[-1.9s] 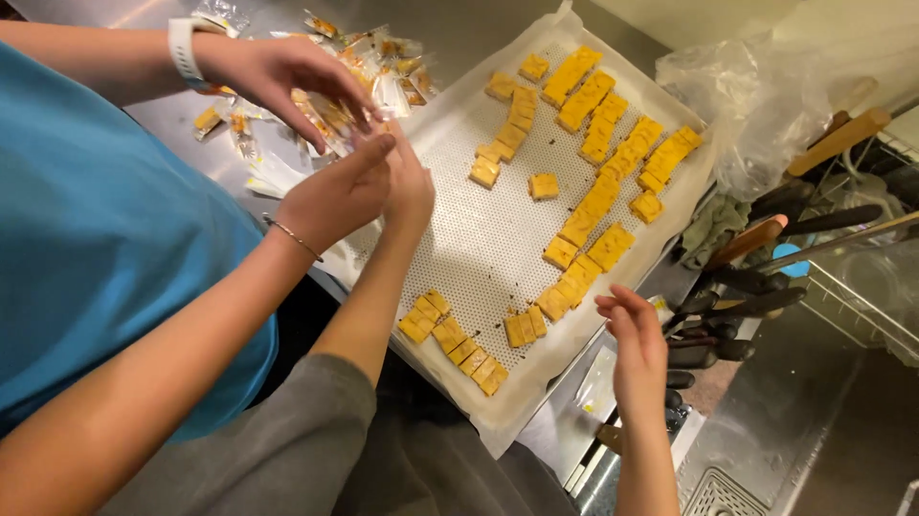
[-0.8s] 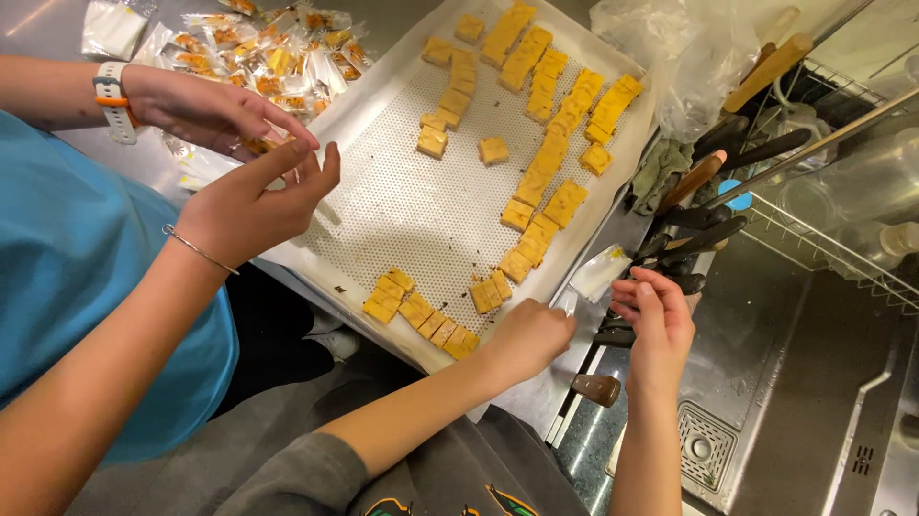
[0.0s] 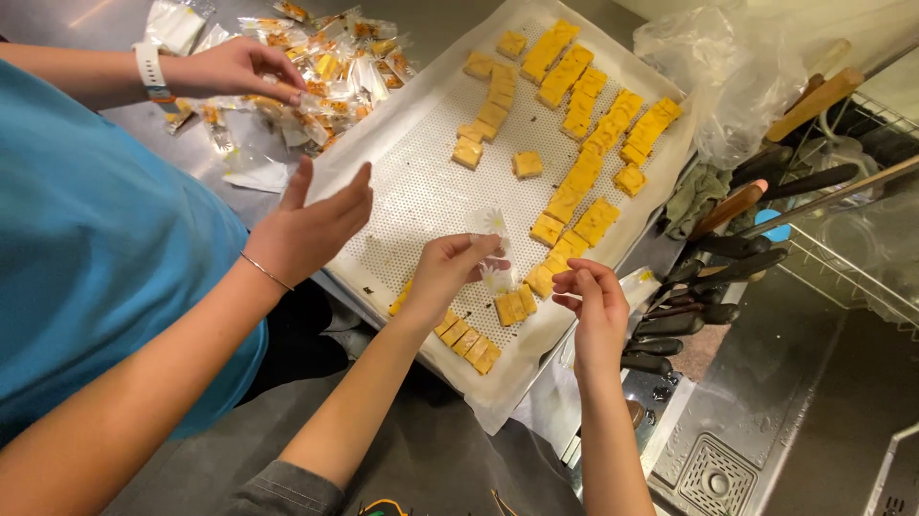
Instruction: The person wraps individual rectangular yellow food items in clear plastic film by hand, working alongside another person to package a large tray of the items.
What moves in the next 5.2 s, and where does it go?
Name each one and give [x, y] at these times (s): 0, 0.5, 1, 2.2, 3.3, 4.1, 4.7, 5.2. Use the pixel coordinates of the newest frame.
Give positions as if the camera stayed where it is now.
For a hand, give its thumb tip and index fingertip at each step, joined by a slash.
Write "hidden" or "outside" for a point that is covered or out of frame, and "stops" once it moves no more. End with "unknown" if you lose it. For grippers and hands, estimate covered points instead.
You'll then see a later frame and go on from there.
clear plastic wrapper: [495, 251] [484, 247] [475, 253] [482, 274] [500, 268] [479, 265] [443, 280] [433, 287]
left hand: [500, 238]/[502, 240] [494, 243]/[489, 238] [483, 241]/[480, 231] [499, 278]/[488, 267] [517, 280]/[502, 260] [486, 242]/[494, 247] [434, 245]/[442, 253] [421, 258]/[430, 259]
right hand: [585, 273]/[571, 263] [571, 265]/[553, 254] [568, 268]/[550, 257] [555, 241]/[537, 218] [527, 233]/[520, 205] [504, 238]/[496, 205] [597, 203]/[574, 193] [523, 188]/[545, 177]

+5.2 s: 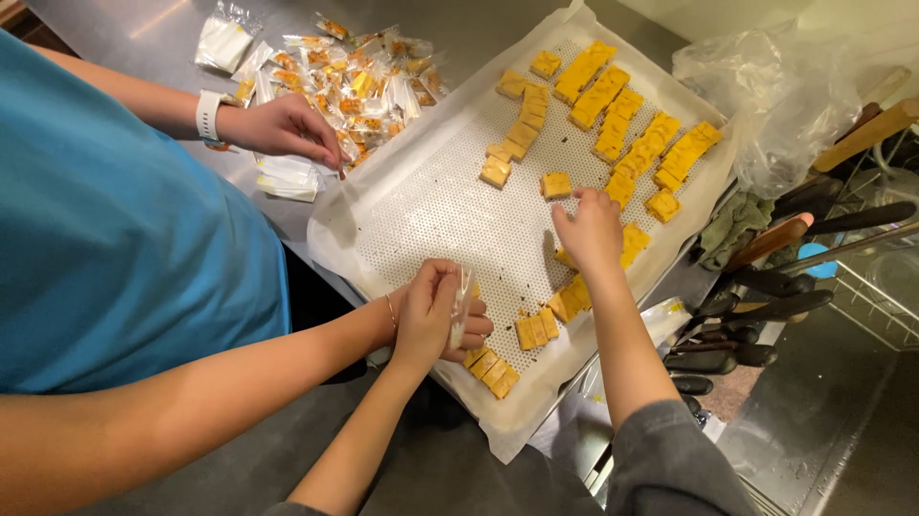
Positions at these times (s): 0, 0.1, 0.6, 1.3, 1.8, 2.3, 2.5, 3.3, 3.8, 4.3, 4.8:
clear plastic wrapper: [459, 307] [460, 299] [467, 289] [477, 275] [478, 275] [505, 286] [514, 286] [521, 290] [527, 301] [522, 290] [514, 295]
yellow rectangular food piece: [556, 188] [556, 188] [537, 189] [518, 224] [534, 236] [553, 291] [553, 301] [553, 317] [548, 324] [534, 310] [503, 317]
left hand: [448, 276]/[458, 278] [453, 274]/[462, 277] [469, 277]/[479, 282] [460, 273]/[469, 271] [479, 275]/[486, 272] [498, 279]/[498, 283] [506, 277]/[509, 280] [516, 286]/[518, 285] [528, 294]/[529, 291] [517, 284]/[522, 281] [518, 283]/[521, 280]
right hand: [554, 209]/[577, 198] [541, 201]/[575, 190] [523, 197]/[553, 189] [508, 235]/[532, 217] [534, 242]/[552, 237] [570, 288]/[565, 285] [569, 298]/[558, 294] [550, 318]/[572, 304] [552, 321]/[568, 307] [572, 310]/[582, 276] [541, 312]/[552, 264]

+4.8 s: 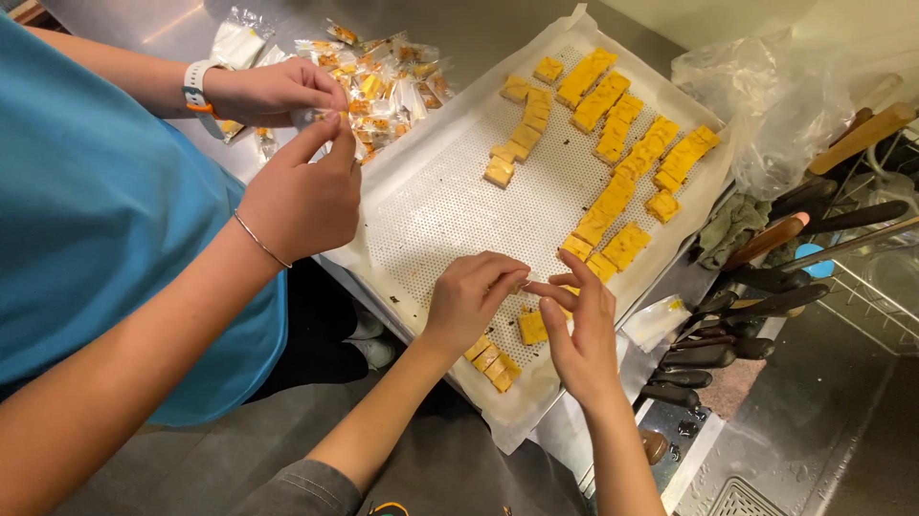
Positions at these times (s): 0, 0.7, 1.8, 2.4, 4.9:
clear plastic wrapper: [520, 285] [501, 288] hidden hidden hidden
left hand: [524, 275]/[527, 272] [498, 274]/[507, 279] [538, 250]/[517, 198] [593, 391]/[599, 400] [491, 240]/[486, 204]
right hand: [546, 299]/[557, 255] [577, 272]/[566, 243] [693, 310]/[682, 296] [722, 352]/[701, 334] unknown

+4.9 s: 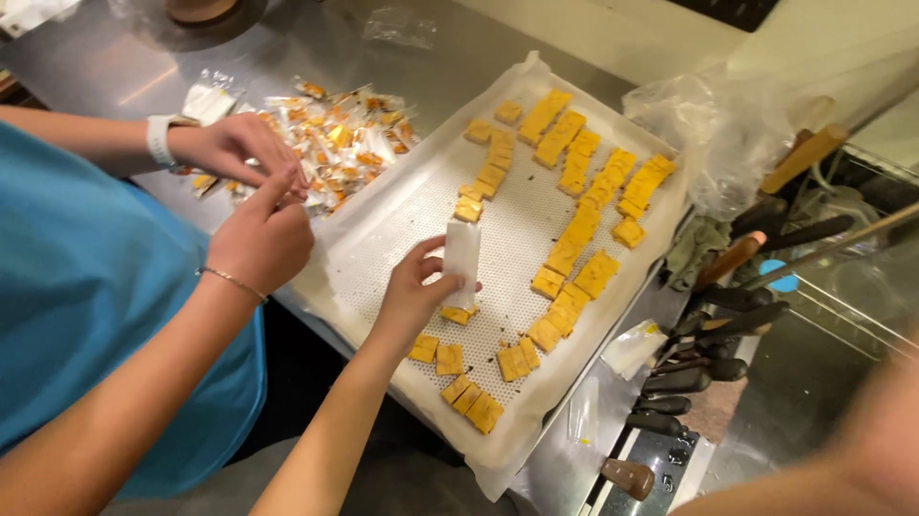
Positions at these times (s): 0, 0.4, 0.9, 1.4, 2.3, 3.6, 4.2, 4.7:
clear plastic wrapper: [461, 264] [456, 300] [428, 326] [429, 341] [431, 314] [458, 324] [469, 337] [466, 338]
left hand: [461, 280]/[455, 244] [465, 291]/[468, 282] [438, 308]/[437, 303] [435, 312]/[440, 316] [456, 314]/[435, 315] [473, 322]/[468, 320] [487, 344]/[470, 331] [491, 352]/[475, 334]

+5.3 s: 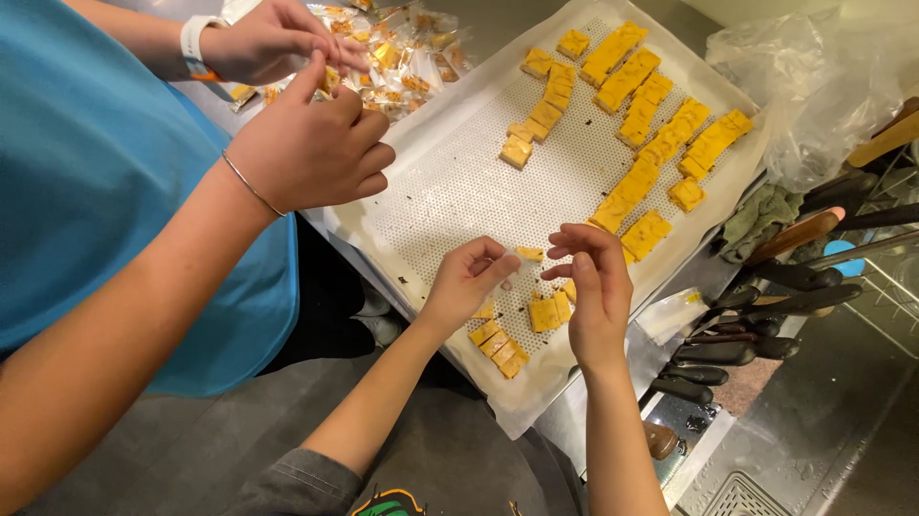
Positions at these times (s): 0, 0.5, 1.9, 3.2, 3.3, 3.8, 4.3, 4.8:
clear plastic wrapper: [503, 272] [525, 282] hidden [525, 262] [526, 261] [529, 266] [531, 281] [518, 273]
yellow rectangular food piece: [528, 254] [528, 254] [528, 258] [555, 271] [555, 270] [560, 272] [555, 282] [526, 274]
left hand: [519, 260]/[513, 262] [537, 283]/[523, 277] [466, 242]/[469, 240] [519, 257]/[517, 257] [520, 255]/[518, 255] [524, 258]/[523, 255] [534, 269]/[533, 265] [518, 262]/[520, 257]
right hand: [586, 256]/[566, 227] [575, 257]/[555, 227] [536, 268]/[543, 252] [558, 277]/[573, 271] [558, 277]/[572, 273] [560, 284]/[580, 274] [553, 296]/[569, 284] [532, 302]/[538, 282]

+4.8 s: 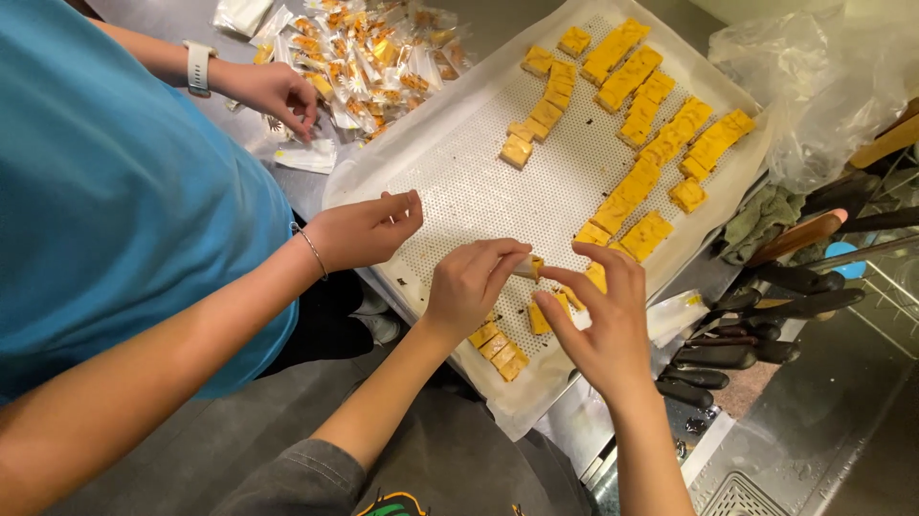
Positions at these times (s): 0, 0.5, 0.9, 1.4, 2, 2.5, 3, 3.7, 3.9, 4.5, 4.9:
clear plastic wrapper: [523, 267] [508, 264] [441, 231] [424, 250] [412, 182] hidden hidden hidden hidden hidden hidden
yellow rectangular food piece: [531, 267] [475, 253] [441, 245] [424, 259] [417, 192] hidden hidden hidden hidden hidden hidden
yellow rectangular food piece: [515, 153] [515, 153] [515, 153] [515, 153] [497, 190] [523, 240] [522, 248] [520, 259] [520, 261] [549, 258] [572, 256]
clear plastic wrapper: hidden hidden hidden hidden hidden hidden hidden hidden hidden [604, 263] [514, 223]
left hand: [523, 255]/[525, 250] [509, 255]/[507, 251] [428, 211]/[434, 215] [407, 220]/[420, 223] [426, 187]/[395, 158] [539, 187]/[535, 147] [617, 402]/[635, 389] [623, 398]/[639, 388] [629, 396]/[644, 392] [569, 277]/[560, 251] [515, 254]/[518, 250]
right hand: [537, 295]/[543, 275] [502, 278]/[506, 277] [528, 177]/[543, 166] [497, 183]/[520, 182] [485, 214]/[512, 197] [512, 251]/[535, 231] [501, 268]/[530, 248] [504, 272]/[532, 253] [504, 273]/[532, 255] [522, 280]/[537, 258] [549, 267]/[583, 251]

